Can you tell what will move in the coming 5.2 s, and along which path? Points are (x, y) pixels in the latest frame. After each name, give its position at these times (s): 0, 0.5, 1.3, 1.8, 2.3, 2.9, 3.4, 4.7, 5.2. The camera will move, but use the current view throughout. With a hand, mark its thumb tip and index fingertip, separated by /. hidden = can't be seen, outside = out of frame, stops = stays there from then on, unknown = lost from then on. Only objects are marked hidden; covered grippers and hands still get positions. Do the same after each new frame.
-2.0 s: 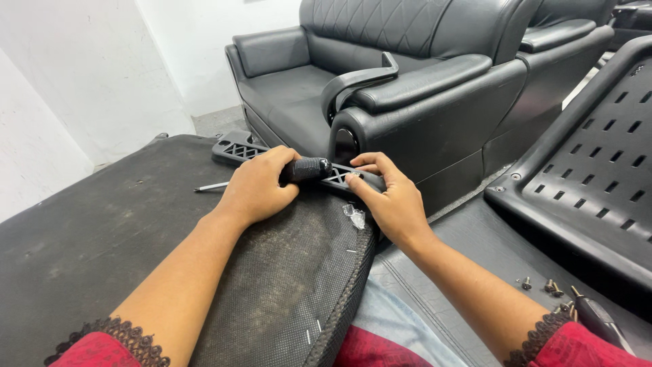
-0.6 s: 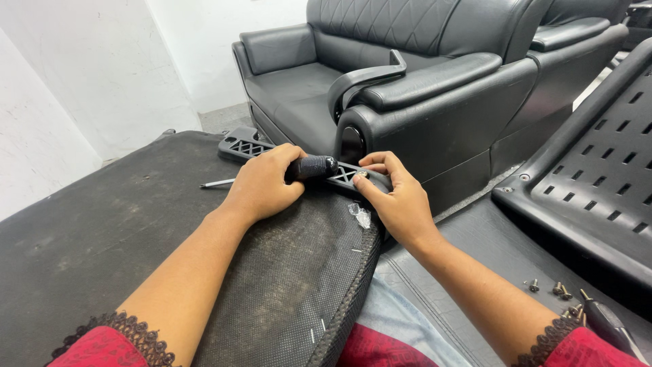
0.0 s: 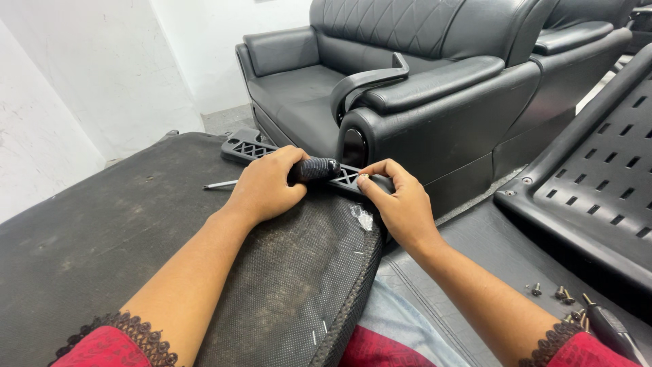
black-handled screwdriver: (290, 172) (290, 173) (290, 172) (282, 152) (304, 70) (342, 67) (361, 63) (360, 68) (373, 65)
left hand: (299, 188)/(305, 166) (301, 188)/(305, 167) (300, 188)/(304, 168) (294, 167)/(299, 147) (319, 52)/(318, 33) (370, 84)/(331, 30) (380, 190)/(369, 163) (371, 170)/(364, 168) (368, 172)/(365, 168)
right hand: (362, 180)/(363, 178) (354, 178)/(362, 180) (359, 179)/(364, 168) (360, 177)/(358, 176) (366, 172)/(369, 148) (358, 114)/(345, 91) (356, 115)/(352, 97) (351, 129)/(372, 100) (351, 104)/(354, 85)

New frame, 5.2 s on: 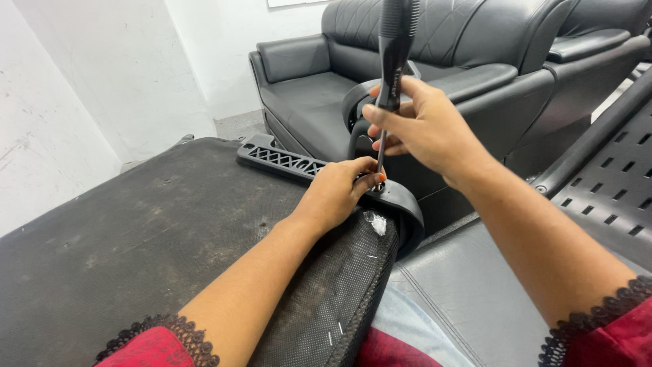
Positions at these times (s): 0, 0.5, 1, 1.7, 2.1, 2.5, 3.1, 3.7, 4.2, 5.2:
black-handled screwdriver: (391, 75) (397, 70) (394, 67) (380, 66) (386, 65) (387, 68) (380, 67) (369, 76) (382, 72) (364, 75)
right hand: (369, 112)/(371, 94) (375, 92)/(381, 51) (373, 88)/outside (364, 99)/outside (373, 78)/outside (368, 87)/(398, 4) (368, 96)/(402, 9) (348, 29)/outside (355, 61)/outside (358, 94)/outside

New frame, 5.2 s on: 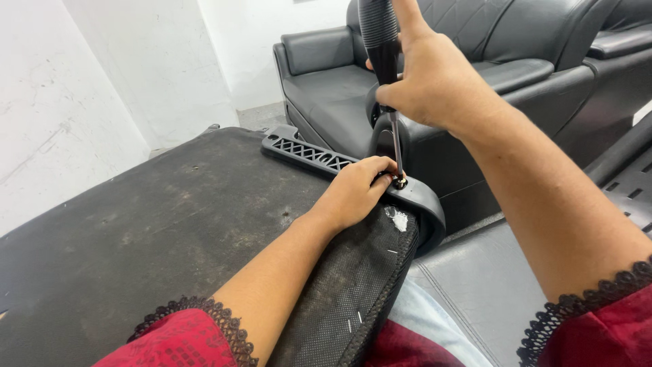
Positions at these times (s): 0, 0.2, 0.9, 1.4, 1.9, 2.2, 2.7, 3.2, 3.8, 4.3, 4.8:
black-handled screwdriver: (386, 69) (394, 66) (405, 62) (400, 63) (399, 64) (411, 62) (402, 62) (413, 60) stops
right hand: (380, 89)/outside (382, 94)/outside (391, 90)/outside (382, 79)/outside (385, 81)/outside (393, 75)/outside (394, 74)/outside (399, 71)/outside (393, 71)/outside (397, 75)/outside (396, 75)/outside

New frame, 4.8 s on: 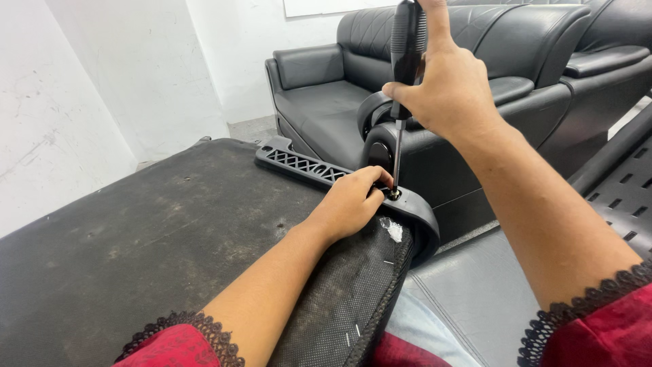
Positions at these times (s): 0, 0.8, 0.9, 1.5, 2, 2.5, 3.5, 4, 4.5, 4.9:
black-handled screwdriver: (403, 80) (403, 81) (409, 83) (386, 88) (401, 84) (407, 83) (398, 82) (397, 85) (399, 85) (407, 81)
right hand: (390, 91)/outside (388, 97)/outside (390, 99)/outside (375, 117)/(393, 4) (378, 99)/(427, 1) (391, 95)/outside (383, 100)/outside (377, 109)/outside (386, 109)/outside (400, 103)/(426, 2)

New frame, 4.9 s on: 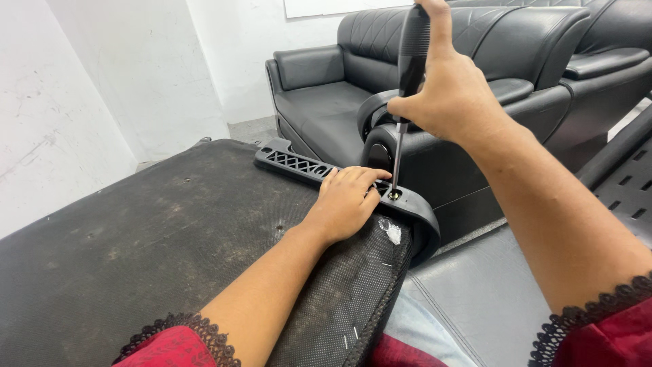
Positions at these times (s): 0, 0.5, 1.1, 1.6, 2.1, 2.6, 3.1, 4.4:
black-handled screwdriver: (407, 84) (406, 85) (408, 86) (392, 88) (382, 86) (390, 83) (397, 86) (402, 88)
right hand: (401, 106)/(427, 6) (388, 104)/(416, 1) (389, 101)/outside (377, 108)/(392, 7) (367, 97)/(379, 2) (385, 105)/(398, 7) (390, 109)/(411, 4) (384, 108)/outside

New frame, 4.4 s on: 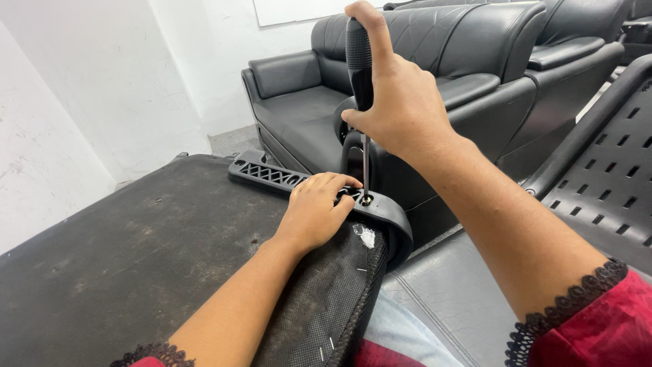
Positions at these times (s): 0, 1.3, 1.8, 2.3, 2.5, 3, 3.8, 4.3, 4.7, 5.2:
black-handled screwdriver: (363, 94) (347, 94) (360, 92) (357, 92) (359, 92) (358, 95) (361, 95) (371, 93) (342, 97) (379, 95)
right hand: (349, 114)/(358, 6) (336, 109)/(334, 18) (343, 104)/(360, 7) (347, 108)/(358, 7) (352, 104)/(359, 2) (347, 116)/(350, 16) (340, 107)/(355, 23) (354, 108)/(372, 11) (339, 115)/(335, 15) (363, 100)/(388, 12)

